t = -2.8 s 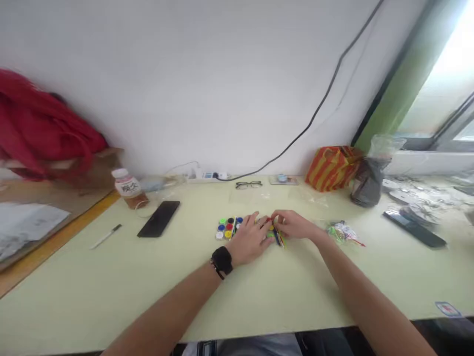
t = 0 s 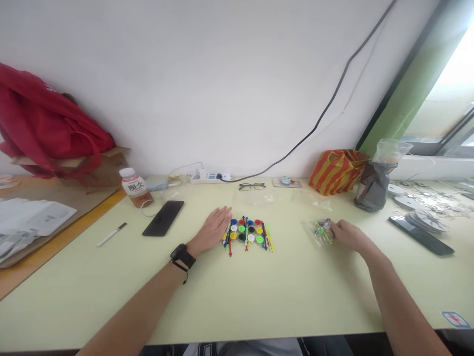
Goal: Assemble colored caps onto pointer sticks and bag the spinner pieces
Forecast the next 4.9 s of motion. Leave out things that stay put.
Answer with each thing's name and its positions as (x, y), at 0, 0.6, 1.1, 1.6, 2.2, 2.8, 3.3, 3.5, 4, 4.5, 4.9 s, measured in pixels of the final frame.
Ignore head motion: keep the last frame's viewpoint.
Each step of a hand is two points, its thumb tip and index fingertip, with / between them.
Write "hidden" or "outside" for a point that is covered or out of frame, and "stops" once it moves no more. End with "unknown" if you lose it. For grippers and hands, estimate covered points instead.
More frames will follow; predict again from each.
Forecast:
clear plastic bag: hidden (299, 217) (305, 213) (306, 208) (327, 193) (315, 202) stops
black pointer stick: hidden (299, 204) (300, 208) (304, 206) (292, 217) (292, 217) (299, 225) (301, 224) (300, 209) (295, 205) (279, 215)
red pointer stick: hidden hidden hidden (311, 219) (321, 249) stops
left hand: (231, 217)/(233, 210) (229, 215)/(234, 213) (230, 216)/(234, 214) (230, 217)/(236, 216) (230, 217)/(236, 216) (230, 216)/(234, 213) (233, 218)/(239, 213) (234, 219)/(240, 211) (266, 247)/(267, 222) (280, 246)/(278, 239) (278, 239)/(275, 232)

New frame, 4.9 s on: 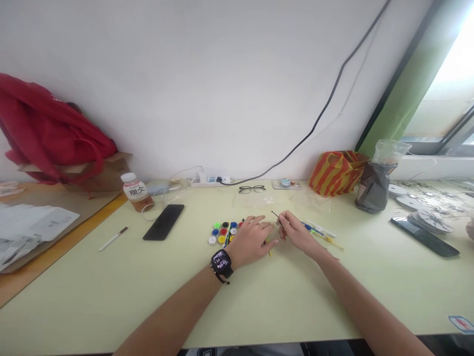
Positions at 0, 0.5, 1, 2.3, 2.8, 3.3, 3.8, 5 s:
black pointer stick: (278, 219) (271, 222) (276, 226) (286, 231) (286, 231) (277, 223) hidden hidden
green pointer stick: hidden hidden hidden (304, 240) (300, 230) (289, 224) (278, 229) (273, 223)
green round cap: hidden hidden hidden (305, 238) (300, 233) (289, 225) hidden hidden
left hand: (278, 242)/(275, 235) (274, 230)/(277, 228) (271, 232)/(278, 228) (279, 246)/(280, 239) (257, 215)/(260, 215) (263, 224)/(268, 220) (279, 238)/(285, 234) (297, 276)/(301, 267)
right hand: (279, 215)/(281, 224) (273, 219)/(273, 229) (274, 224)/(275, 229) (309, 236)/(304, 236) (305, 235)/(305, 236) (292, 227)/(291, 224) (284, 235)/(282, 233) (283, 229)/(278, 228)

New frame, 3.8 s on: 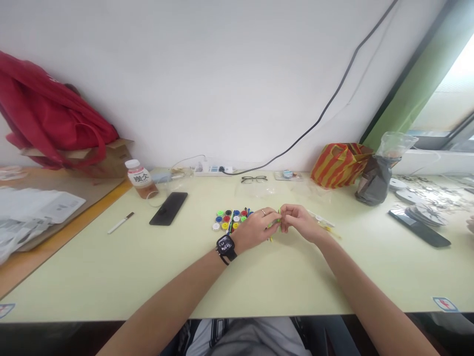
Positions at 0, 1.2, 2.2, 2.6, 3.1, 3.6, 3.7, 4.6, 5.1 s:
black pointer stick: hidden hidden hidden hidden (287, 214) (293, 222) stops
green pointer stick: (279, 217) (274, 211) (282, 214) (282, 213) (289, 219) (297, 226) stops
red pointer stick: (320, 240) (320, 240) (320, 240) (320, 240) (320, 240) (320, 240) (320, 236) (279, 218) (288, 214)
red round cap: hidden hidden hidden hidden hidden hidden (319, 236) (277, 216) (278, 227)
left hand: (279, 225)/(285, 222) (295, 259)/(299, 252) (281, 239)/(281, 229) (279, 234)/(280, 224) (282, 238)/(286, 226) (282, 238)/(286, 225) (282, 236)/(286, 223) (277, 219)/(280, 215) (281, 232)/(278, 232)
right hand: (284, 222)/(282, 220) (282, 218)/(277, 217) (285, 224)/(292, 230) (286, 214)/(283, 217) (291, 220)/(282, 214) (319, 237)/(317, 235) (318, 235)/(317, 234) (278, 215)/(278, 217) (287, 214)/(283, 212)

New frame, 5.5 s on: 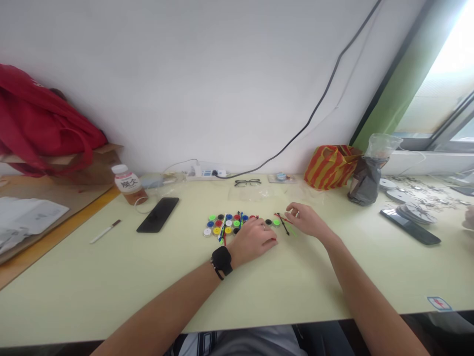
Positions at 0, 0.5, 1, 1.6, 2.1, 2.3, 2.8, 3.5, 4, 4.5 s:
blue pointer stick: (302, 217) (302, 217) (296, 223) (297, 220) (273, 223) (270, 222) (270, 224) hidden hidden hidden
blue round cap: (302, 219) (302, 219) (300, 224) (301, 223) (273, 225) (269, 222) (267, 222) hidden hidden hidden
left hand: (277, 241)/(274, 244) (274, 238)/(275, 234) (272, 231)/(276, 225) (273, 237)/(277, 230) (276, 232)/(278, 222) (270, 227)/(275, 221) (270, 226)/(275, 223) (284, 244)/(283, 245) (284, 249)/(283, 248) (281, 248)/(280, 247)
right hand: (287, 214)/(288, 214) (305, 215)/(308, 216) (303, 220)/(301, 221) (302, 224)/(301, 223) (271, 226)/(275, 224) (271, 221)/(271, 221) (271, 224)/(268, 220) (293, 216)/(290, 214) (285, 220)/(284, 222) (288, 219)/(289, 223)

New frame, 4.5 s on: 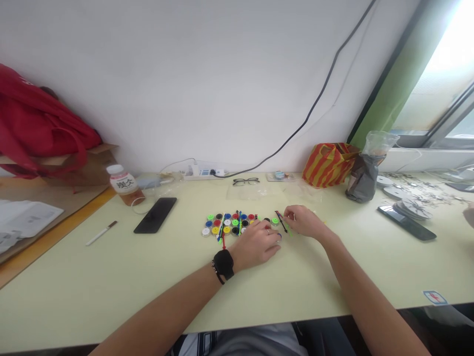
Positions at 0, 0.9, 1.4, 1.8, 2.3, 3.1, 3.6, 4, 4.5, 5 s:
white pointer stick: hidden (293, 204) (273, 215) (293, 223) stops
yellow pointer stick: (321, 228) (321, 228) (321, 228) (323, 229) (323, 230) (310, 207) (271, 213) (275, 220) (276, 214) (286, 217)
white round cap: hidden (293, 205) (270, 216) (274, 245) (268, 235) stops
yellow round cap: (321, 228) (321, 228) (321, 228) (323, 228) (324, 228) (310, 208) (294, 212) (272, 217) (272, 217) (275, 225)
left hand: (279, 247)/(279, 245) (271, 225)/(275, 213) (274, 230)/(274, 232) (278, 248)/(276, 249) (272, 238)/(275, 231) (271, 235)/(271, 232) (272, 224)/(275, 216) (268, 221)/(274, 218) (276, 232)/(273, 233) (287, 256)/(281, 255)
right hand: (287, 218)/(288, 221) (291, 210)/(291, 209) (277, 220)/(273, 221) (293, 216)/(287, 214) (318, 219)/(319, 222) (303, 211)/(304, 209) (273, 210)/(275, 212) (272, 215)/(272, 221) (278, 224)/(276, 224) (291, 215)/(291, 214)

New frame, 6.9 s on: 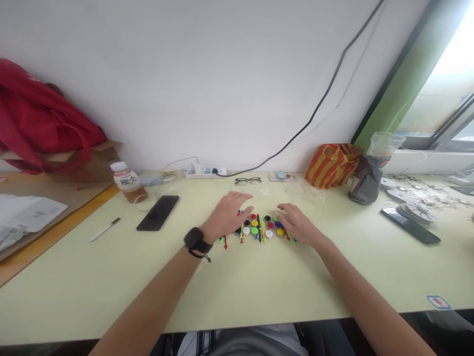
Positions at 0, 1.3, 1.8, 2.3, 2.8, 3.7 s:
left hand: (253, 210)/(256, 200) (227, 216)/(226, 207) (219, 208)/(221, 204) (227, 217)/(229, 202) (246, 235)/(248, 216) (216, 239)/(223, 212)
right hand: (278, 215)/(276, 211) (272, 210)/(270, 200) (279, 214)/(281, 221) (273, 215)/(270, 209) (256, 231)/(254, 213) (274, 214)/(269, 206)

